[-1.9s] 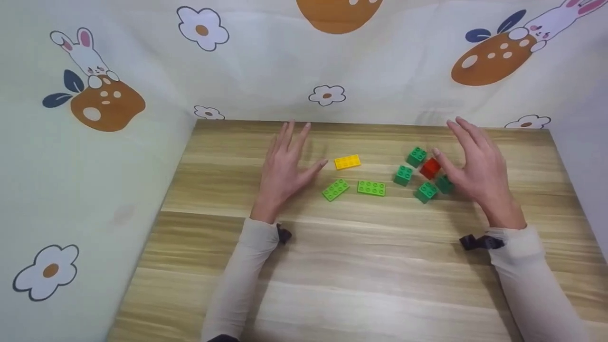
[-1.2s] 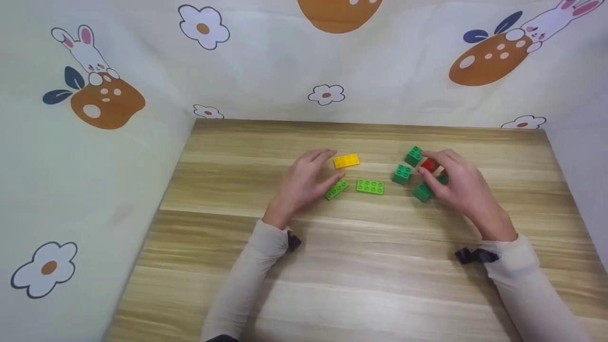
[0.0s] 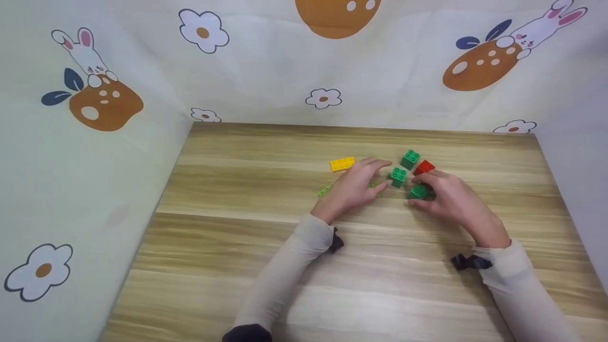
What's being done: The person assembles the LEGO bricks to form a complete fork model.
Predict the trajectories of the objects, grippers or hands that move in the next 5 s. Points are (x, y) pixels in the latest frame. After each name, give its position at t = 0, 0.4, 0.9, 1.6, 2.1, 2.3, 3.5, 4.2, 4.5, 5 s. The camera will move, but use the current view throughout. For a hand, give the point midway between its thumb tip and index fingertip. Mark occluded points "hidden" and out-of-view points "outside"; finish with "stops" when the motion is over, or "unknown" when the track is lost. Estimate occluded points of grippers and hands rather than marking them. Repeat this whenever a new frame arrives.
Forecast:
green square brick: (397, 177) (397, 177) (398, 177) (390, 182) (375, 193) stops
green square brick: (419, 193) (418, 192) (418, 191) (415, 179) (402, 176) (397, 175) (379, 179) (374, 183) stops
left hand: (388, 176) (395, 177) (395, 177) (387, 184) (371, 196) (369, 198) (366, 194) stops
right hand: (407, 195) (410, 195) (410, 193) (409, 179) (397, 176) (390, 176) (372, 181) (368, 185) stops

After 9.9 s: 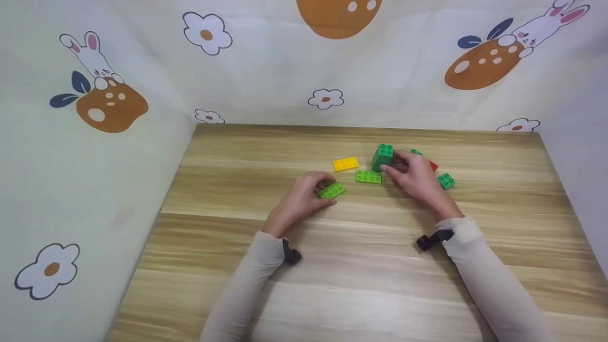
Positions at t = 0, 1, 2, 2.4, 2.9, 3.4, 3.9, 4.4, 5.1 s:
lime green flat plate: (331, 191) (335, 190) (339, 187) (342, 189) (348, 193) (349, 193) (355, 191) stops
lime green flat plate: (369, 177) (369, 177) (370, 177) (375, 191) (376, 197) (375, 196) (380, 193) stops
right hand: (380, 163) (379, 171) (377, 183) (382, 195) (381, 200) (381, 200) stops

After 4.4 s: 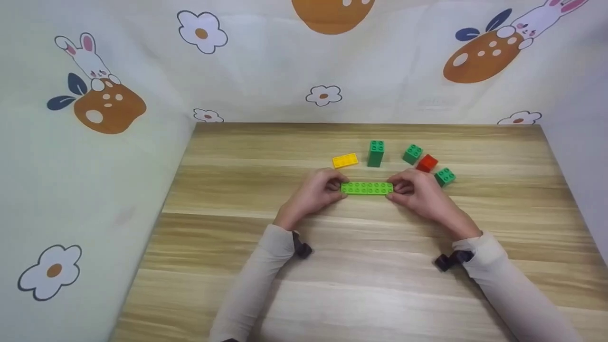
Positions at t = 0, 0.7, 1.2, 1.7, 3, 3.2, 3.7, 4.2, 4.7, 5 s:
green square brick: (445, 178) (445, 178) (445, 178) (445, 178) (440, 177) (436, 176) (414, 177) (393, 181) stops
right hand: (384, 193) (384, 192) (405, 174) (433, 167) (432, 181) (428, 180) (407, 181) (387, 187) (384, 190) (383, 189)

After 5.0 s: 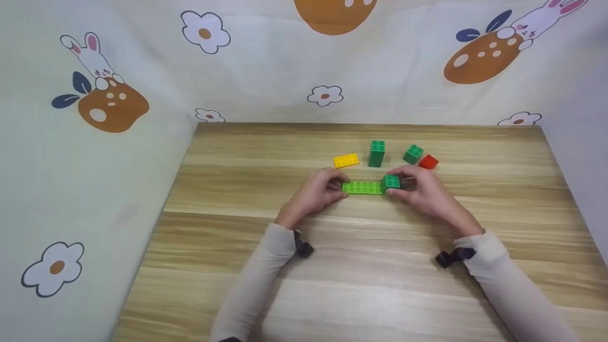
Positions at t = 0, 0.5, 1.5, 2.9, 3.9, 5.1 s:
right hand: (383, 188) (382, 188) (381, 189) (380, 190) (415, 160) (421, 164)

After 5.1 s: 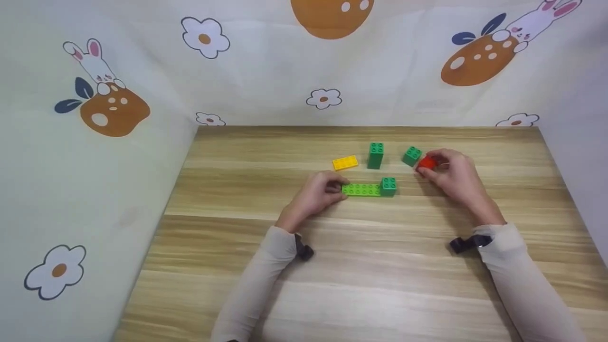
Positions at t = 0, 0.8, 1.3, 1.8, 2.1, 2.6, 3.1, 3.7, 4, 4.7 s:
red square brick: (427, 164) (414, 162) (396, 164) (377, 170) (372, 175) (372, 179) (371, 184) stops
right hand: (419, 166) (407, 163) (390, 166) (371, 172) (365, 177) (365, 181) (364, 185) stops

